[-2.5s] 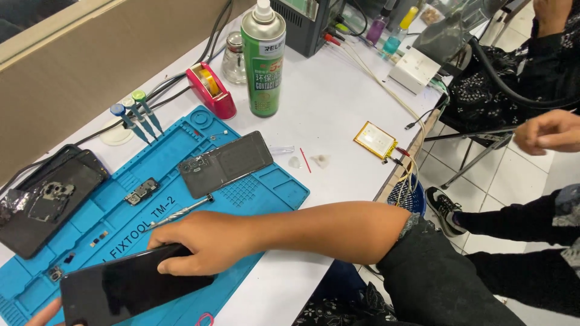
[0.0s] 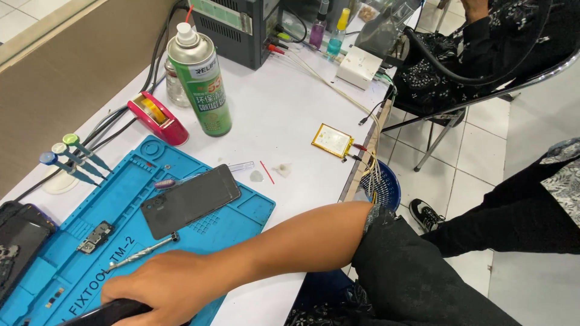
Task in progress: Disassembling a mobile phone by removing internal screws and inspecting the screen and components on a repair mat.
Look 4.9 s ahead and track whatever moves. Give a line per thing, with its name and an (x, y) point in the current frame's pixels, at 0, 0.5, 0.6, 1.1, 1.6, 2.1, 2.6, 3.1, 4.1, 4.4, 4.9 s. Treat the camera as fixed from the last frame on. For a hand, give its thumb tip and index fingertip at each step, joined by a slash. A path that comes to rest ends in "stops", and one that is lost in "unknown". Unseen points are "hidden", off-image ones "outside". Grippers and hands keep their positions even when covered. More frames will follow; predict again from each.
black smartphone: (107, 316) (104, 318) (98, 321) outside outside outside outside outside stops
dark gray phone back cover: (191, 201) (191, 201) (191, 201) (191, 201) (191, 201) (191, 201) (191, 201) (191, 201) (155, 171) (161, 202) (164, 219)
clear purple toothbrush: (234, 168) (234, 168) (234, 168) (234, 168) (234, 168) (234, 168) (234, 168) (234, 168) (234, 168) (229, 168) (220, 168)
right hand: (122, 324)/(113, 312) (120, 325)/(115, 314) outside/(111, 315) outside outside outside outside (150, 181)/(143, 163) (161, 151)/(151, 146) (158, 190)/(151, 180) (193, 190)/(185, 178)

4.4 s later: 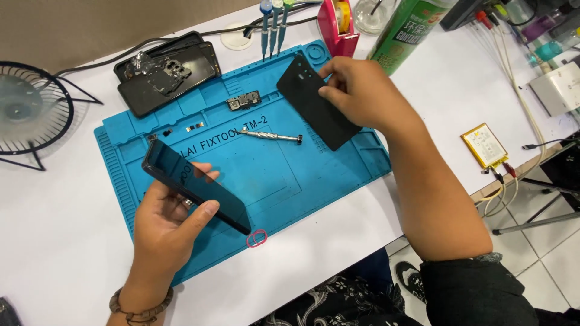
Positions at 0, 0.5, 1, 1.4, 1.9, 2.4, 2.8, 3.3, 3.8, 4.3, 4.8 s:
black smartphone: (198, 186) (198, 186) (198, 185) (198, 186) (196, 186) (192, 186) (196, 188) (116, 188) (131, 178) (141, 173) (160, 180)
dark gray phone back cover: (317, 101) (309, 118) (309, 118) (309, 118) (305, 115) (294, 114) (317, 109) stops
clear purple toothbrush: (365, 106) (364, 102) (363, 98) (360, 96) (356, 94) stops
left hand: (213, 203)/(201, 170) (214, 204)/(202, 169) (214, 203)/(201, 168) (214, 203)/(201, 169) (212, 204)/(197, 170) (207, 201)/(193, 169) (216, 202)/(202, 169) (124, 186)/(118, 176) (148, 185)/(138, 160) (154, 187)/(151, 161) (176, 193)/(164, 162)
right hand: (323, 89)/(320, 78) (341, 109)/(338, 94) (364, 94)/(358, 79) (329, 93)/(342, 76) (307, 122)/(323, 96) (292, 132)/(316, 92) (313, 94)/(330, 52) (307, 93)/(315, 57) (318, 90)/(327, 68) (365, 71)/(367, 65) (360, 88)/(360, 76)

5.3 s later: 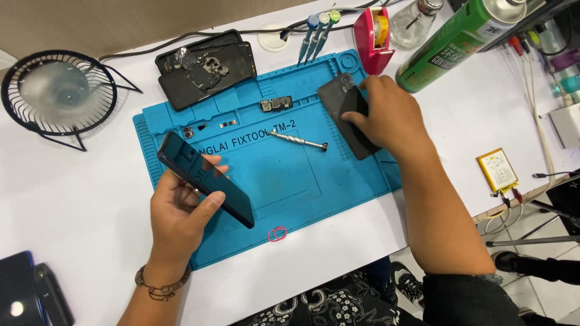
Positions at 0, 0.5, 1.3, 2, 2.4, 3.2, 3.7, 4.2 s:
black smartphone: (206, 179) (216, 180) (223, 182) (221, 190) (230, 189) (230, 185) (231, 181) (233, 180)
dark gray phone back cover: (350, 115) (350, 114) (362, 133) stops
left hand: (221, 195)/(205, 162) (231, 195)/(214, 171) (241, 198)/(209, 170) (236, 203)/(191, 142) (203, 188)/(188, 153) (201, 194)/(187, 151) stops
right hand: (348, 118)/(367, 85) (340, 130)/(367, 89) (318, 155)/(321, 125) (240, 223)/(230, 163) (252, 217)/(243, 167) (253, 220)/(248, 158) (254, 220)/(252, 155) (258, 221)/(258, 153)

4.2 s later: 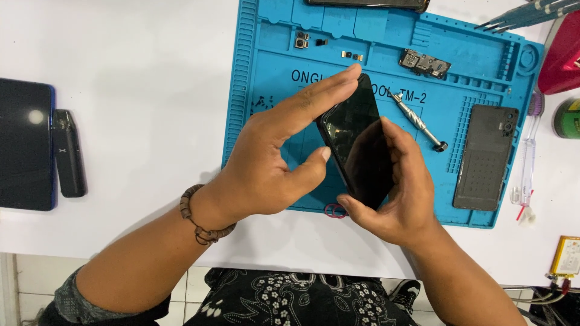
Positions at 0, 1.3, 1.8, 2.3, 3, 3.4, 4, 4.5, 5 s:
black smartphone: (358, 147) (360, 161) (367, 166) (358, 161) stops
thin metal razor blade: hidden hidden hidden hidden (409, 185) (408, 187) (407, 198) (401, 204) (407, 199)
left hand: (325, 149)/(352, 86) (354, 183)/(354, 78) (369, 186)/(364, 83) (373, 187)/(358, 83) (380, 197)/(363, 95) (377, 194)/(362, 100) (380, 196)/(360, 108) (380, 191)/(361, 113) (382, 191)/(359, 114)
right hand: (342, 198)/(388, 123) outside unknown

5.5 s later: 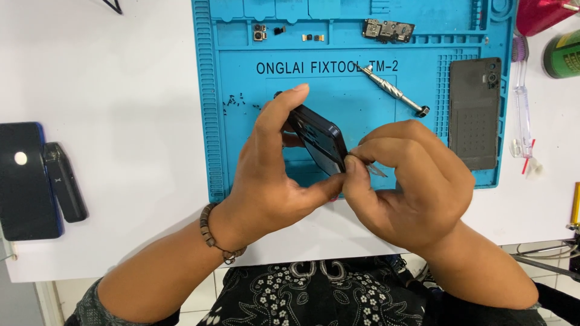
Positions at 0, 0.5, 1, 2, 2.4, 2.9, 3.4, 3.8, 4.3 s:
thin metal razor blade: (372, 168) (370, 176) (372, 155) (375, 149) (373, 149) (375, 161) (377, 175) (373, 184) (380, 159)
left hand: (351, 172)/(305, 96) (352, 167)/(308, 101) (356, 178)/(309, 97) (358, 186)/(318, 98) (359, 187)/(320, 98) (357, 182)/(316, 95) (355, 176)/(317, 100) (351, 166)/(318, 102) (359, 180)/(315, 97)
right hand: (355, 150)/(360, 155) (358, 152)/(363, 163) (356, 150)/(361, 158) (359, 152)/(367, 161) (361, 154)/(367, 164) (357, 155)/(367, 163) (362, 155)/(371, 166) (359, 156)/(369, 170) (361, 153)/(367, 161)

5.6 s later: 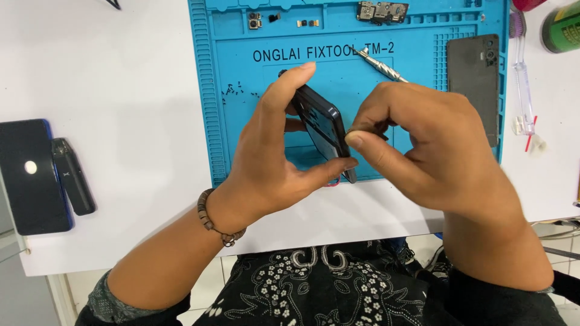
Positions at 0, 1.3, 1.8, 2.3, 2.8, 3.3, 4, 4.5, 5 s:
black smartphone: (324, 127) (321, 127) (321, 127) (328, 129) (331, 128) (311, 131) (329, 86) (325, 84) (319, 83)
thin metal razor blade: (373, 133) (359, 126) (353, 124) (494, 85) (566, 66) (577, 76) stops
left hand: (353, 164)/(311, 76) (351, 165)/(309, 78) (351, 166)/(310, 77) (347, 159)/(305, 64) (346, 156)/(312, 60) (327, 165)/(271, 53) (280, 104)/(257, 63) (283, 101)/(287, 86) (277, 98)/(282, 88)
right hand: (356, 128)/(366, 138) (351, 134)/(361, 142) (350, 138)/(361, 145) (415, 113)/(418, 124) (564, 74)/(567, 68) (342, 209)/(341, 80) (323, 140)/(368, 56) (326, 129)/(371, 59) (323, 121)/(369, 61)

